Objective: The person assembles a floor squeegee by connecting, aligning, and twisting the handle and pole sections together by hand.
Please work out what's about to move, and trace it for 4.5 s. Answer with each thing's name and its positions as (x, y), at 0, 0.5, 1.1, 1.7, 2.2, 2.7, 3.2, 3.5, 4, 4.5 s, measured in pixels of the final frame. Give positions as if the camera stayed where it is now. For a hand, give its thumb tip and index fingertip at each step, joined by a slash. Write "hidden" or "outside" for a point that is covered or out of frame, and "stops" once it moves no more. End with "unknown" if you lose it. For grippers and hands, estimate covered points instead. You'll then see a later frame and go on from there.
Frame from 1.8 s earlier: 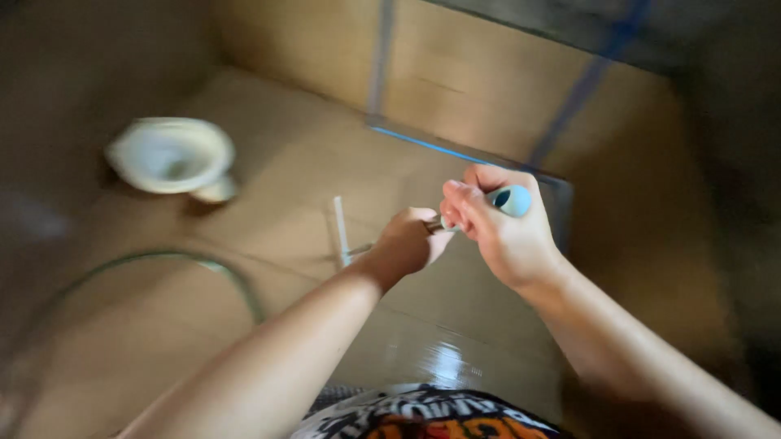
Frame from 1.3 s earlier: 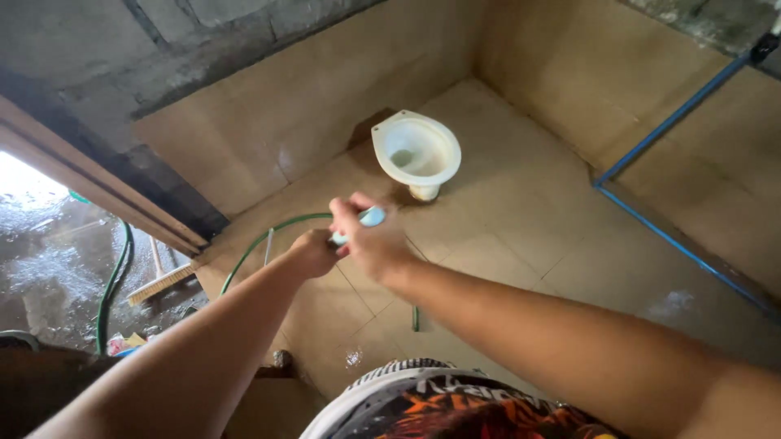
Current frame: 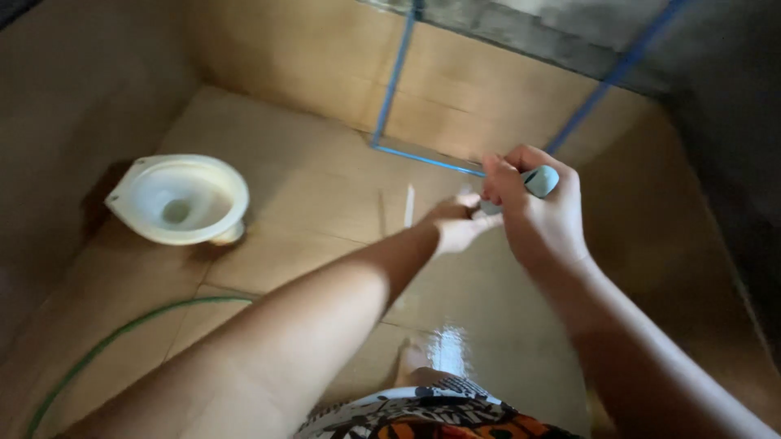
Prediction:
floor squeegee with metal pole and light blue grip: (476, 210) (373, 194) (518, 152) (292, 29) (332, 66) (567, 125) (673, 204) (706, 187) outside (745, 245)
left hand: (513, 212)/(512, 204) (418, 199)/(427, 186) (541, 163)/(543, 159) (316, 74)/(308, 68) (357, 107)/(361, 107) (578, 155)/(571, 166) (667, 249)/(676, 248) (716, 219)/(703, 224) (775, 250)/(766, 256) (692, 281)/(686, 283)
right hand: (490, 161)/(495, 192) (419, 164)/(426, 177) (530, 106)/(530, 128) outside (352, 13)/(355, 25) (593, 84)/(590, 103) (724, 168)/(715, 178) (779, 156)/(761, 176) outside outside

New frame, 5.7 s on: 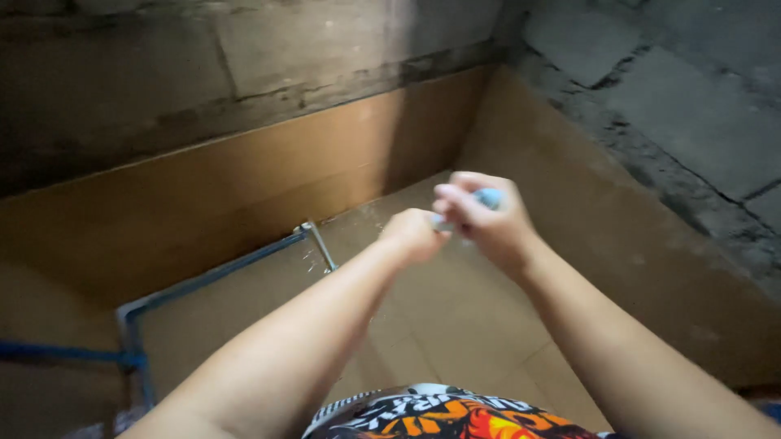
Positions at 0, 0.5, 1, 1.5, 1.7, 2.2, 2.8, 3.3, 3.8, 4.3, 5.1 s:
floor squeegee with metal pole and light blue grip: (433, 223) (678, 371) (485, 260) (488, 232) (524, 212) (434, 190) (413, 166) (359, 240) (331, 310) (389, 241) (544, 331)
left hand: (447, 237)/(439, 236) (672, 392)/(654, 380) (486, 286)/(480, 279) (498, 254)/(492, 253) (534, 241)/(534, 239) (447, 220)/(450, 212) (435, 179)/(426, 183) (372, 230)/(362, 232) (331, 298)/(326, 289) (401, 240)/(402, 236) (565, 358)/(542, 347)
right hand: (444, 191)/(449, 213) outside (542, 231)/(532, 249) (552, 206)/(548, 212) (577, 179)/(573, 186) (434, 170)/(438, 173) (425, 121)/(418, 134) (371, 176)/(378, 201) (337, 302)/(341, 280) (405, 230)/(420, 222) (620, 291)/(638, 286)

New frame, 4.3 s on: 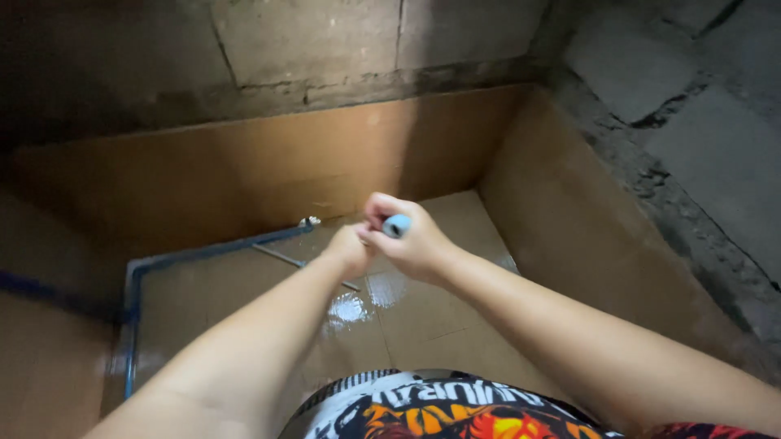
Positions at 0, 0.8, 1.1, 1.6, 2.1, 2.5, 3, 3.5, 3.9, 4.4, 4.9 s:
floor squeegee with metal pole and light blue grip: (361, 241) (484, 370) outside outside (305, 264) (423, 405) (437, 418) (336, 278) (463, 407) outside (474, 313)
left hand: (384, 241)/(387, 237) (508, 402)/(492, 384) outside outside (326, 294)/(328, 294) outside/(431, 427) outside (349, 301)/(345, 299) outside/(465, 411) outside (479, 325)/(478, 314)
right hand: (362, 235)/(380, 229) (557, 350)/(575, 349) outside outside (316, 263)/(318, 256) (516, 426)/(522, 420) (495, 424)/(501, 419) (366, 289)/(368, 278) outside outside (530, 329)/(533, 323)

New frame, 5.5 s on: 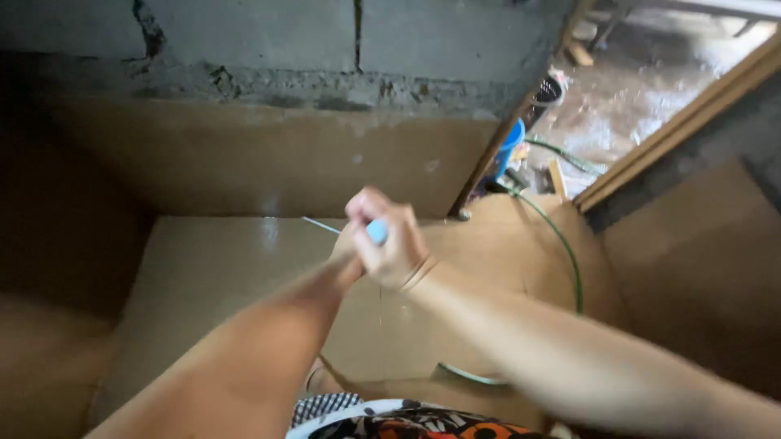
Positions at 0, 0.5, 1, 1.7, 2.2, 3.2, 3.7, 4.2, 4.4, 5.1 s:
floor squeegee with metal pole and light blue grip: (356, 241) (342, 154) (309, 86) (255, 59) (227, 52) (302, 332) (254, 297) (148, 200) (146, 202) (139, 175)
left hand: (389, 222)/(393, 217) (367, 150)/(371, 151) (316, 98)/(314, 114) (260, 71)/(262, 80) (227, 61)/(226, 62) (296, 341)/(302, 355) (236, 322)/(246, 332) (102, 229)/(106, 235) (102, 230)/(117, 231) (127, 198)/(149, 206)
right hand: (358, 224)/(359, 220) (338, 134)/(335, 127) (324, 6)/outside outside outside (249, 317)/(259, 305) (199, 254)/(212, 241) (114, 152)/(119, 150) (123, 150)/(127, 143) (65, 124)/(85, 111)

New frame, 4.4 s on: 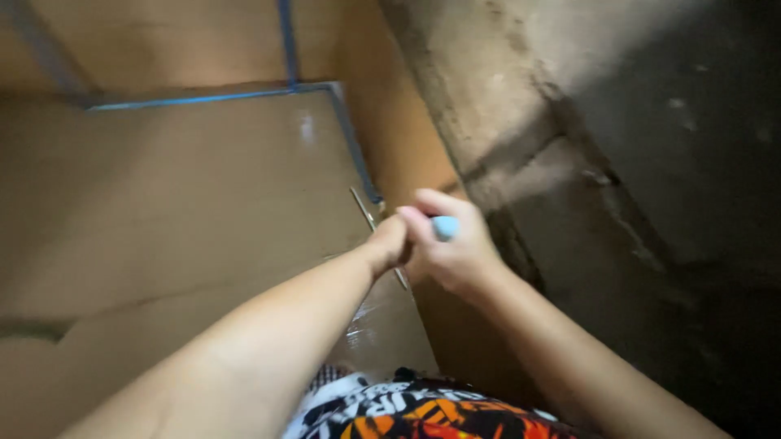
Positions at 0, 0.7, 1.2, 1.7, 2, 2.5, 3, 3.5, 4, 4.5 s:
floor squeegee with metal pole and light blue grip: (400, 237) (435, 265) (475, 286) (479, 245) (426, 206) (159, 183) (79, 205) (201, 137) (49, 109) outside
left hand: (434, 224)/(431, 235) (456, 270)/(441, 280) (473, 311)/(479, 299) (424, 291)/(414, 277) (391, 265)/(385, 243) (223, 186)/(226, 175) (134, 217)/(135, 220) (259, 144)/(265, 151) (109, 112)/(119, 122) outside
right hand: (400, 214)/(412, 231) (460, 210)/(467, 237) (513, 326)/(518, 334) (501, 322)/(500, 317) (434, 239)/(435, 235) (135, 155)/(147, 167) (13, 153)/(29, 168) (139, 95)/(161, 109) outside outside

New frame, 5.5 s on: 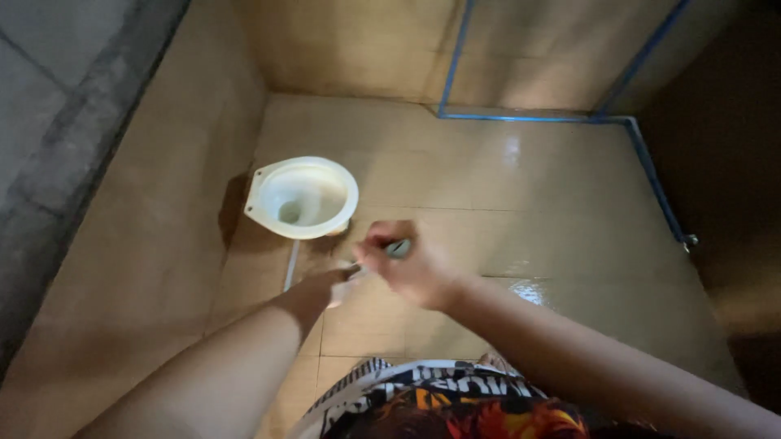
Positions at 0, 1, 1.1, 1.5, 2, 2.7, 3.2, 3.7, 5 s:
floor squeegee with metal pole and light blue grip: (349, 271) (620, 164) (600, 151) (486, 167) (545, 148) (361, 101) (538, 139) (770, 177) outside
left hand: (360, 272)/(363, 272) (620, 172)/(607, 178) (594, 162)/(580, 165) (475, 190)/(472, 192) (564, 165)/(567, 169) (380, 133)/(389, 130) (558, 176)/(551, 179) (765, 212)/(759, 215) (774, 259)/(767, 261)
right hand: (354, 250)/(364, 261) (677, 132)/(682, 150) (666, 118)/(668, 142) (536, 134)/(543, 145) (543, 128)/(553, 134) (374, 89)/(378, 89) (584, 122)/(582, 130) outside outside

